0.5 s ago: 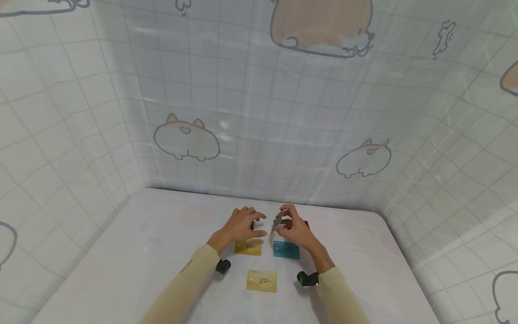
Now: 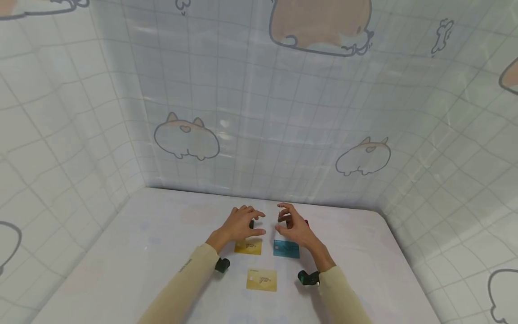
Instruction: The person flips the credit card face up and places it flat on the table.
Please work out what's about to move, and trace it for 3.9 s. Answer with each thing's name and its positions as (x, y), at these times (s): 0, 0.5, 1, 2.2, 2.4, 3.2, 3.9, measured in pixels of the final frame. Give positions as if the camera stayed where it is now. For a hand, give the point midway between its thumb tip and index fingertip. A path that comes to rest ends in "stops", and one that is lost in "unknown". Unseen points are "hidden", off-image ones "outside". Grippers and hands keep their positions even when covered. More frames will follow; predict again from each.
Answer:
plain black card: (279, 217) (280, 217) (279, 220) (277, 230) (277, 230) (275, 222) (275, 222)
right hand: (270, 217) (269, 218) (269, 223) (266, 233) (267, 233) (271, 226) (274, 225)

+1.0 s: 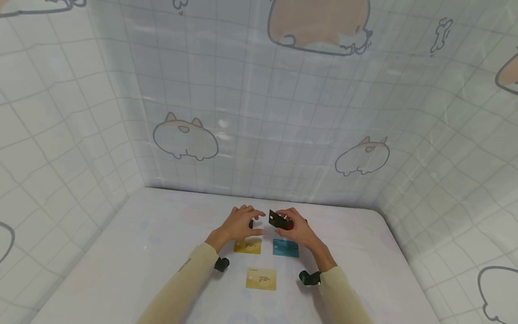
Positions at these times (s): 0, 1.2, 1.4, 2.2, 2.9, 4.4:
plain black card: (278, 220) (276, 230) (276, 230) (274, 222) stops
right hand: (268, 223) (266, 234) (267, 234) (271, 226) stops

